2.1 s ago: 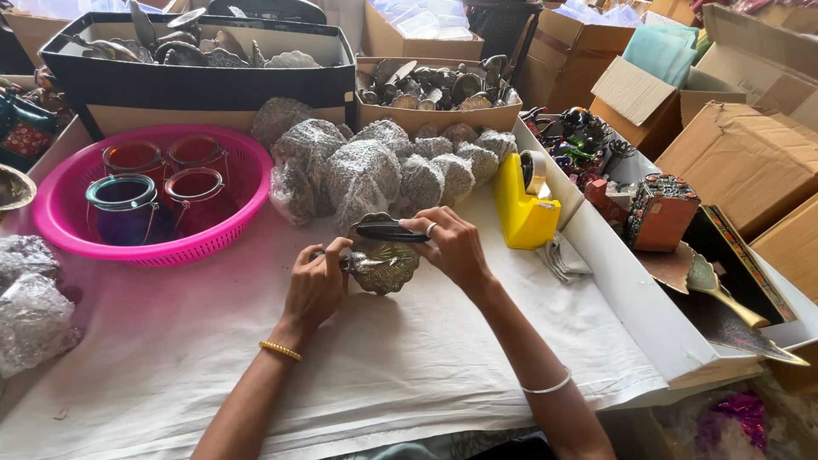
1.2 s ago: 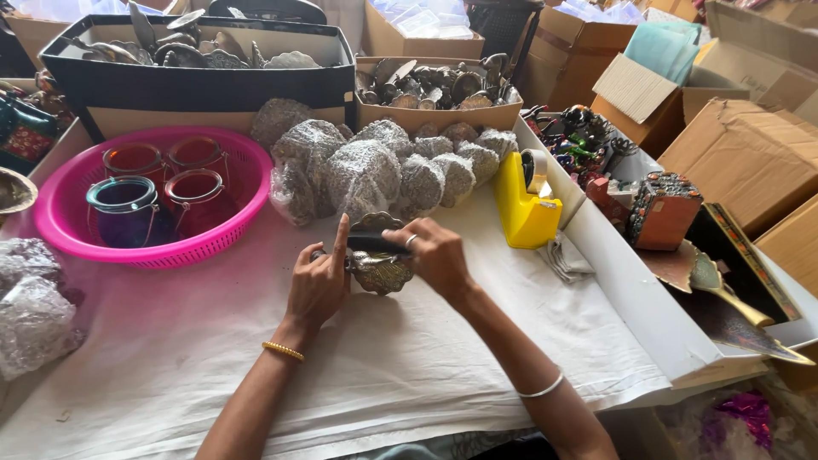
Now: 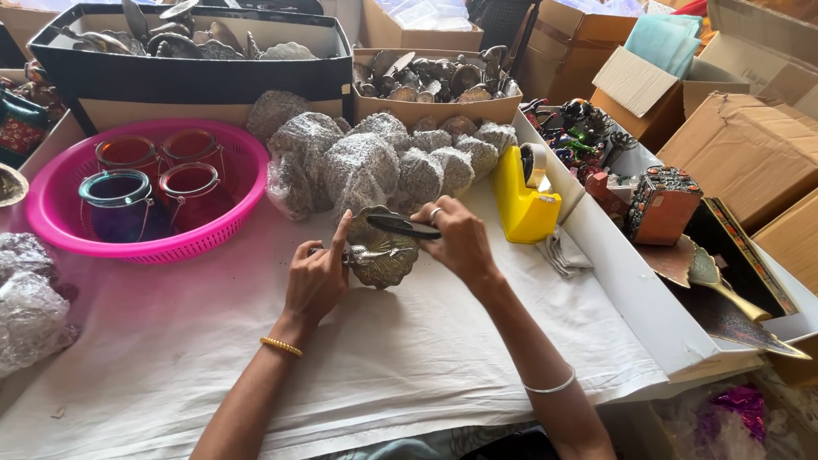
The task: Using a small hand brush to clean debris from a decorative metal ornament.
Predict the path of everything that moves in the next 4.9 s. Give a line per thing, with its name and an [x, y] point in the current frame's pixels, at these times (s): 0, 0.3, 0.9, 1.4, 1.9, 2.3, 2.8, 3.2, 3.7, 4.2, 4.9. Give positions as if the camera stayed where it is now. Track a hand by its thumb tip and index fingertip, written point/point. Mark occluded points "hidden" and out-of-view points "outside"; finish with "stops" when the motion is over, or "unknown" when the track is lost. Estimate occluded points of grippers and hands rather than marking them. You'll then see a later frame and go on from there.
black hand brush: [403, 226] [406, 225] [406, 227] [400, 242] [418, 244] [390, 240] [396, 233] [419, 239] [422, 240] [413, 221] [409, 221]
left hand: [338, 256]/[343, 213] [340, 256]/[346, 215] [340, 260]/[347, 216] [373, 274]/[356, 224] [368, 267]/[352, 236] [368, 267]/[351, 234] [368, 268]/[349, 222] [364, 266]/[352, 232] stops
right hand: [415, 238]/[418, 224] [419, 233]/[422, 218] [419, 238]/[422, 222] [407, 253]/[389, 231] [419, 253]/[402, 234] [400, 257]/[388, 232] [406, 248]/[393, 215] [422, 246]/[412, 230] [418, 243]/[411, 228] [419, 231]/[417, 209] [414, 231]/[417, 210]

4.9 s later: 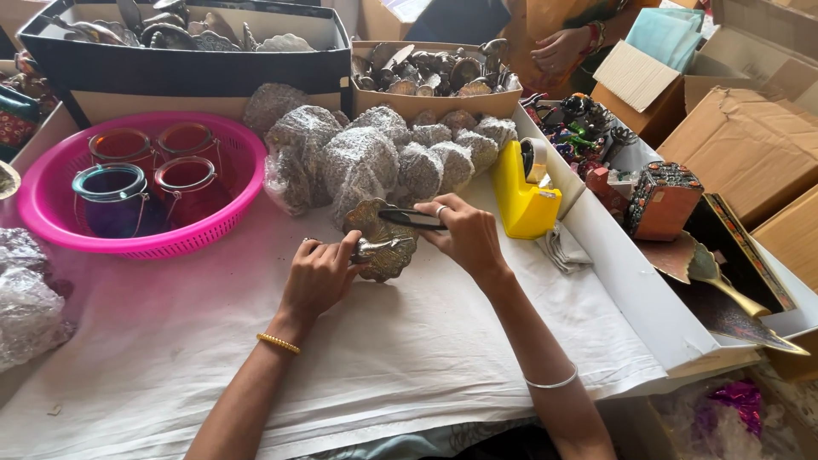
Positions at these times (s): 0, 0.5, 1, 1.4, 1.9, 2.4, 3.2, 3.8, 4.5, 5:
black hand brush: [412, 218] [414, 237] [423, 221] [415, 232] [416, 228] [415, 244] [419, 229] [385, 228] [402, 241] [396, 230]
left hand: [365, 263]/[353, 230] [365, 262]/[351, 230] [364, 264]/[352, 230] [363, 262]/[352, 231] [363, 262]/[351, 229] [362, 262]/[349, 231] [363, 261]/[353, 229] [366, 263]/[354, 229] [368, 263]/[348, 214] [367, 264]/[347, 215]
right hand: [416, 229]/[420, 208] [414, 247]/[413, 229] [429, 230]/[432, 212] [422, 241]/[423, 224] [422, 240]/[418, 219] [424, 256]/[415, 234] [431, 235]/[424, 217] [405, 243]/[402, 222] [408, 241]/[410, 226] [410, 245]/[411, 224]

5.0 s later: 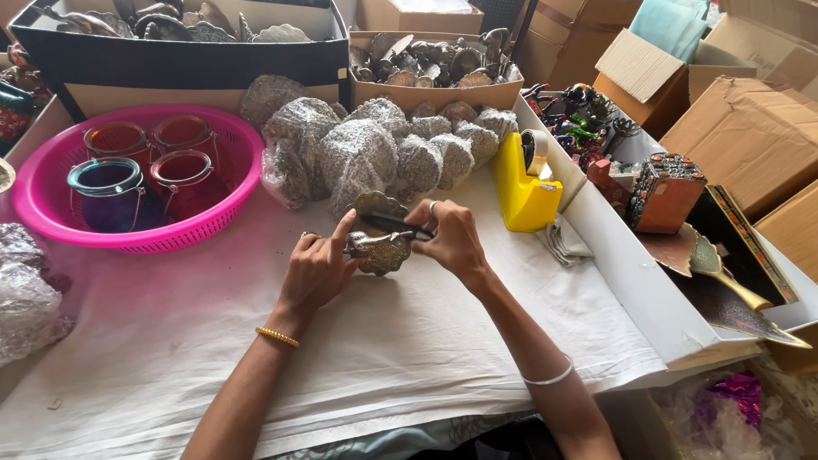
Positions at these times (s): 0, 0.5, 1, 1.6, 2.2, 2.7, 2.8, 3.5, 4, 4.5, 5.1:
metal peacock ornament: [376, 239] [372, 239] [373, 241] [375, 241] [371, 239] [372, 237] [370, 234] [356, 222] [353, 217] [355, 221] [351, 215]
black hand brush: [395, 225] [381, 230] [382, 232] [387, 214] [386, 236] [391, 222] [384, 239] [376, 244] [366, 230] [392, 207] [385, 228]
left hand: [366, 259]/[346, 210] [367, 260]/[347, 210] [366, 261]/[350, 211] [365, 258]/[349, 212] [363, 260]/[350, 214] [362, 255]/[344, 218] [362, 255]/[344, 218] [346, 240]/[329, 213] [341, 235]/[323, 211] [345, 235]/[325, 211] [339, 232]/[320, 207]
right hand: [409, 240]/[410, 218] [395, 247]/[392, 226] [395, 250]/[395, 227] [398, 234]/[403, 214] [400, 253]/[402, 234] [412, 235]/[414, 222] [400, 257]/[404, 235] [392, 262]/[393, 243] [392, 241]/[381, 219] [404, 223]/[409, 203] [403, 233]/[403, 220]

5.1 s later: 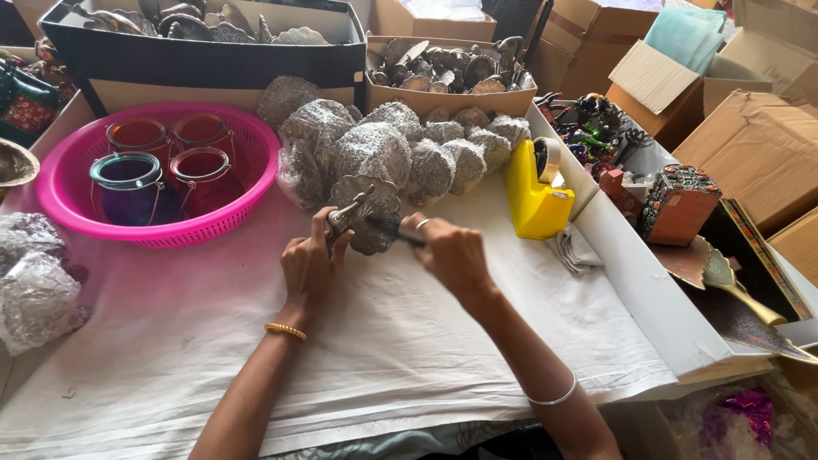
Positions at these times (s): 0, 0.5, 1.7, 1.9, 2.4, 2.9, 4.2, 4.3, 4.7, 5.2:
metal peacock ornament: [362, 216] [365, 219] [368, 221] [370, 221] [371, 223] [368, 223] [383, 242] [385, 244] stops
black hand brush: [395, 230] [394, 228] [399, 226] [406, 247] [411, 211] [405, 224] [416, 213] [406, 214] [395, 220] [403, 211]
left hand: [349, 232]/[331, 208] [355, 236]/[337, 212] [358, 238]/[342, 213] [359, 239]/[344, 213] [361, 240]/[346, 214] [359, 240]/[342, 215] [368, 263]/[363, 228] [369, 262]/[363, 227] [372, 265]/[365, 234] [376, 266]/[370, 236]
right hand: [412, 236]/[412, 222] [410, 237]/[412, 224] [415, 236]/[412, 221] [423, 251]/[412, 237] [424, 220]/[427, 205] [412, 233]/[412, 213] [429, 219]/[430, 206] [423, 219]/[425, 210] [418, 228]/[415, 213] [423, 220]/[420, 202]

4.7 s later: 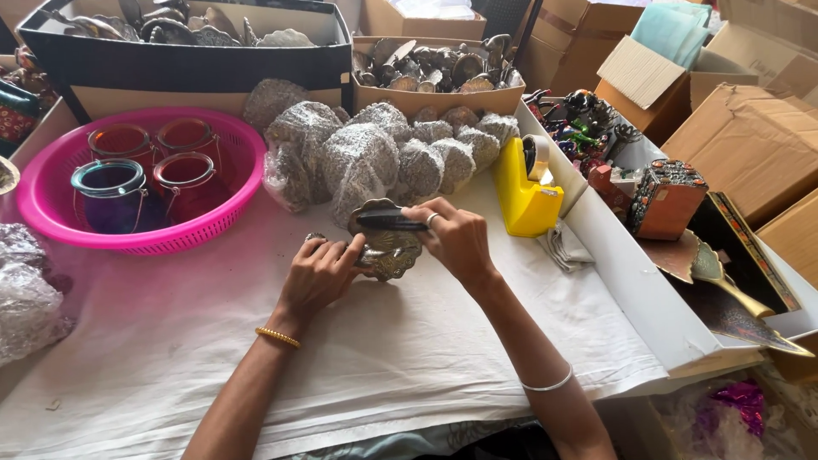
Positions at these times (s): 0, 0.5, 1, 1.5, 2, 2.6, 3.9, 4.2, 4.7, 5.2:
metal peacock ornament: [381, 248] [386, 246] [390, 246] [394, 246] [385, 236] [358, 220] [356, 226] [364, 226] [366, 231] [363, 242]
black hand brush: [390, 221] [397, 212] [397, 203] [420, 204] [468, 164] [361, 246] [386, 217] [402, 204] [401, 202] [366, 228]
left hand: [367, 265]/[359, 235] [371, 266]/[365, 237] [377, 269]/[372, 239] [376, 263]/[381, 242] [373, 257]/[362, 226] [328, 231]/[361, 244] [331, 230]/[359, 239] [335, 229]/[365, 243] [345, 236]/[367, 247] [344, 236]/[368, 243]
right hand: [413, 228]/[409, 213] [417, 220]/[414, 202] [409, 221]/[412, 192] [434, 216]/[429, 192] [472, 181]/[483, 166] [380, 256]/[381, 229] [399, 236]/[403, 217] [405, 225]/[415, 209] [406, 220]/[415, 208] [385, 242]/[380, 211]

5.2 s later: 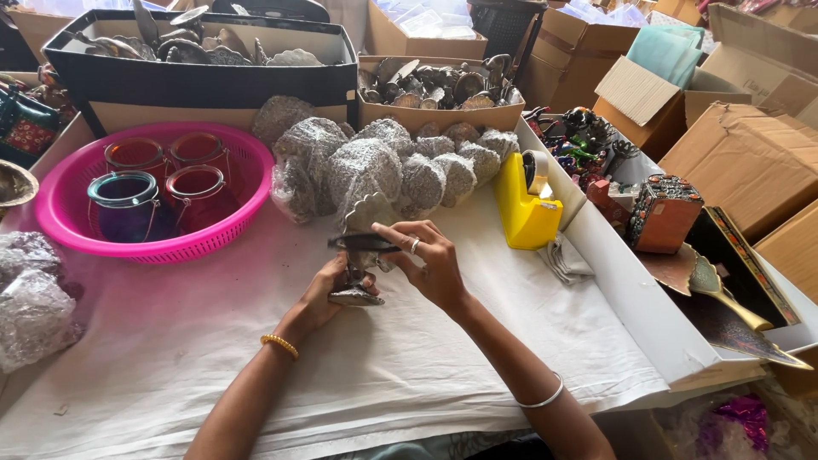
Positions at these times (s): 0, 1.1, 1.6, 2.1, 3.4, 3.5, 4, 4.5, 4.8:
metal peacock ornament: [362, 256] [366, 256] [360, 245] [360, 244] [371, 244] [368, 243] [367, 252] [356, 236] [350, 232]
black hand brush: [364, 243] [380, 234] [392, 225] [393, 230] [407, 213] [407, 225] [383, 234] [406, 207] [373, 272]
left hand: [343, 251]/[367, 257] [346, 248]/[371, 262] [335, 243]/[365, 255] [335, 243]/[364, 255] [343, 243]/[368, 261] [343, 243]/[369, 260] [345, 243]/[373, 254] [329, 239]/[357, 244] [331, 239]/[351, 239]
right hand: [383, 256]/[378, 226] [394, 246]/[393, 223] [402, 247]/[406, 220] [399, 252]/[406, 230] [409, 234]/[417, 208] [408, 238]/[419, 231] [397, 245]/[385, 213] [409, 230]/[419, 213] [387, 268]/[391, 250]

